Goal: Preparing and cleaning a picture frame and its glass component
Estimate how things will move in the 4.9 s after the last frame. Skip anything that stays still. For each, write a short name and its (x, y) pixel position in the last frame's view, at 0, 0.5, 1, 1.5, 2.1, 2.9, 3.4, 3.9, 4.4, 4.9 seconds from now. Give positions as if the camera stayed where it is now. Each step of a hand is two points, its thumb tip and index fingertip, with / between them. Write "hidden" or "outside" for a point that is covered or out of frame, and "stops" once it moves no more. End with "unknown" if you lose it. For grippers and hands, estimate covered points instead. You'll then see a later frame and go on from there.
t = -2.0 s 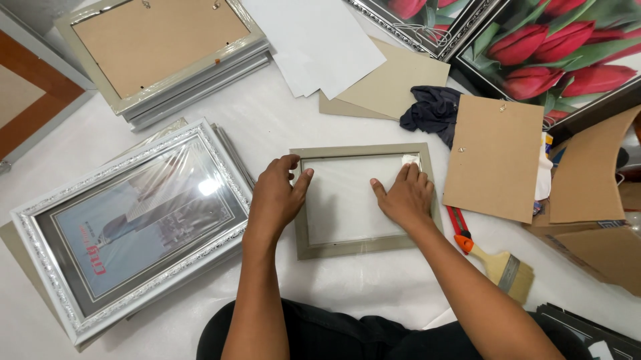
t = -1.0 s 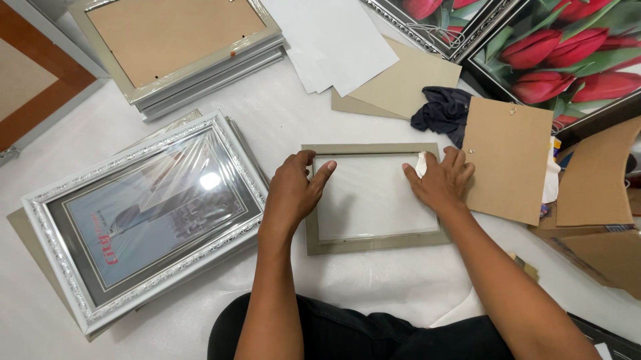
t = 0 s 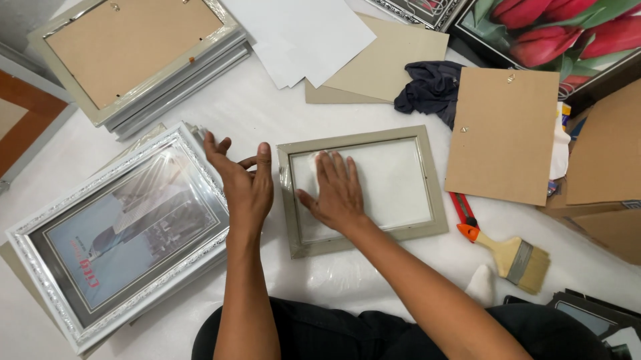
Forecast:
folded white tissue: (324, 159) (402, 152) (302, 160) (405, 154) (319, 190) (366, 189) (365, 193) (336, 214) (310, 226) (324, 228)
left hand: (263, 143)/(207, 135) (273, 144)/(228, 137) (271, 143)/(229, 136) (274, 144)/(236, 137) (283, 143)/(249, 133) (289, 142)/(255, 131) (286, 147)/(253, 137) (290, 149)/(255, 137) stops
right hand: (297, 192)/(320, 159) (383, 163)/(408, 149) (286, 200)/(294, 166) (382, 171)/(408, 153) (274, 214)/(291, 173) (321, 181)/(352, 172) (325, 209)/(358, 179) (298, 227)/(331, 201) (319, 245)/(321, 217) (322, 223)/(336, 168)

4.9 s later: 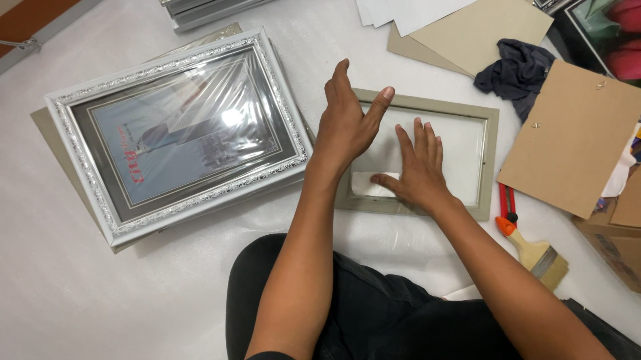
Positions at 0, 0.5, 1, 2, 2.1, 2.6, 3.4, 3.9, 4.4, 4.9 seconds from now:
folded white tissue: (373, 184) (378, 189) (399, 182) (425, 172) (425, 172) (453, 188) (439, 161) (422, 157) (420, 137) (431, 140)
left hand: (389, 90)/(343, 63) (389, 90)/(342, 65) (387, 92)/(343, 66) (402, 139)/(382, 101) (411, 162)/(414, 128) (433, 209)/(444, 180) (427, 178)/(428, 156) (401, 157)/(412, 159) (410, 140)/(403, 139) (414, 144)/(416, 140)
right hand: (371, 179)/(401, 127) (368, 193)/(398, 126) (392, 178)/(440, 130) (470, 165)/(491, 143) (494, 167)/(510, 149) (496, 138)/(505, 128) (555, 113)/(535, 109) (598, 109)/(561, 106) (589, 106)/(549, 107) (555, 105)/(528, 109)

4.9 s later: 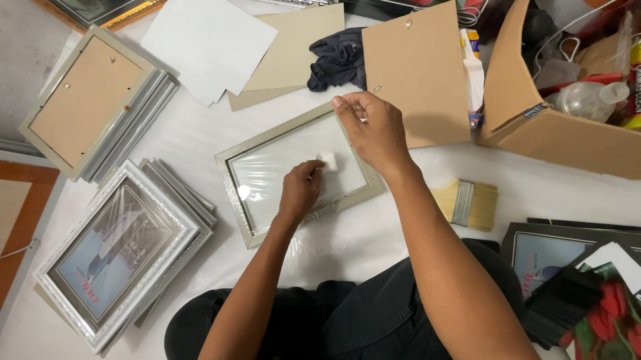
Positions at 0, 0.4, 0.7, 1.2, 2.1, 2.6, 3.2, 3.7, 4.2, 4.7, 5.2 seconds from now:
folded white tissue: (327, 162) (322, 165) (319, 166) (326, 155) (330, 130) (336, 136) (360, 181) (340, 174) (343, 181) (358, 185) (337, 192)
left hand: (318, 173)/(321, 167) (321, 178)/(322, 173) (319, 179)/(319, 172) (323, 172)/(330, 156) (338, 143)/(331, 127) (341, 157)/(336, 135) (350, 192)/(354, 187) (338, 178)/(330, 176) (343, 186)/(340, 175) (355, 194)/(354, 183) (334, 199)/(334, 187)
right hand: (335, 101)/(343, 106) (333, 104)/(341, 108) (332, 105)/(341, 108) (334, 105)/(343, 107) (340, 99)/(342, 100) (340, 103)/(342, 105) (336, 114)/(341, 116) (337, 115)/(340, 117) stops

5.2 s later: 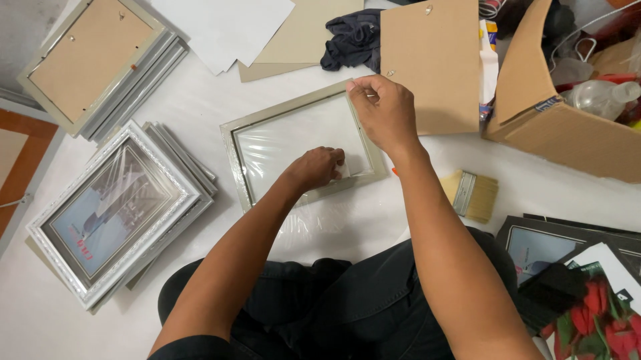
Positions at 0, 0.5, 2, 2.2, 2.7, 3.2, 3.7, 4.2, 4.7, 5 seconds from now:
folded white tissue: (340, 169) (309, 178) (258, 190) (252, 177) (248, 140) (263, 152) (283, 159) (275, 121) (305, 176) (304, 141)
left hand: (337, 177)/(338, 165) (306, 188)/(307, 175) (302, 195)/(266, 189) (299, 174)/(259, 175) (295, 146)/(257, 140) (310, 168)/(271, 153) (324, 176)/(292, 162) (319, 136)/(286, 122) (354, 204)/(317, 179) (348, 158)/(313, 142)
right hand: (350, 87)/(352, 92) (348, 90)/(351, 93) (337, 100)/(343, 100) (337, 103)/(345, 103) (336, 104)/(343, 105) (335, 108)/(343, 105) (340, 140)/(340, 142) (348, 137)/(347, 142) (355, 144)/(359, 157) (352, 146)/(352, 149)

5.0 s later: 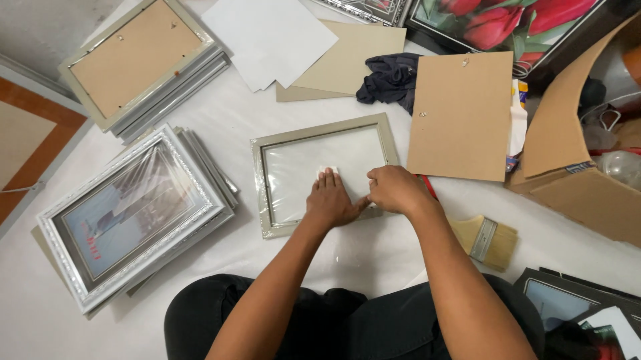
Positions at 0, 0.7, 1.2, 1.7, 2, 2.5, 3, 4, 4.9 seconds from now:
folded white tissue: (327, 173) (347, 193) (356, 185) (358, 147) (365, 182) (367, 174) (360, 157) (331, 203) (270, 200)
left hand: (370, 196)/(335, 174) (385, 229)/(355, 197) (388, 211)/(362, 189) (385, 169)/(364, 151) (395, 214)/(373, 187) (384, 197)/(373, 176) (384, 176)/(366, 158) (366, 216)/(338, 203) (307, 195)/(276, 196)
right hand: (378, 186)/(375, 188) (390, 179)/(389, 191) (393, 182)/(393, 194) (406, 169)/(393, 164) (400, 171)/(396, 184) (408, 169)/(394, 165) (403, 164)/(389, 156) (387, 172)/(373, 164) (395, 172)/(381, 162)

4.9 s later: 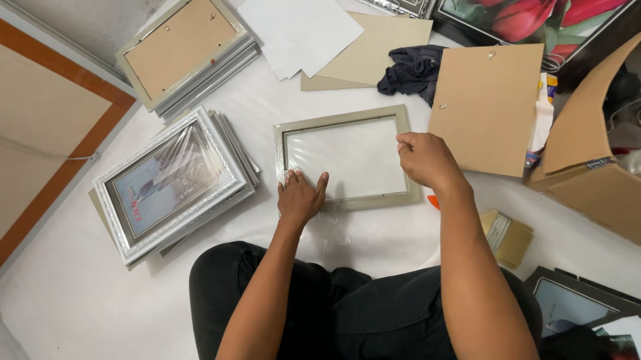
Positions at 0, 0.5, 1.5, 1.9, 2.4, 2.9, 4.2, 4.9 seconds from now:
folded white tissue: (291, 175) (379, 158) (318, 149) (389, 127) (363, 163) (379, 152) hidden (328, 144)
left hand: (326, 171)/(297, 173) (417, 183)/(387, 161) (361, 151)/(324, 148) (414, 161)/(396, 132) (350, 184)/(351, 155) (304, 158)/(305, 145) (286, 153)/(278, 134) (290, 154)/(284, 136)
right hand: (410, 151)/(399, 142) (408, 147)/(394, 137) (408, 139)/(398, 132) (420, 128)/(409, 122) (368, 180)/(374, 160) (368, 176)/(383, 154) (348, 168)/(376, 146) (323, 187)/(330, 149)

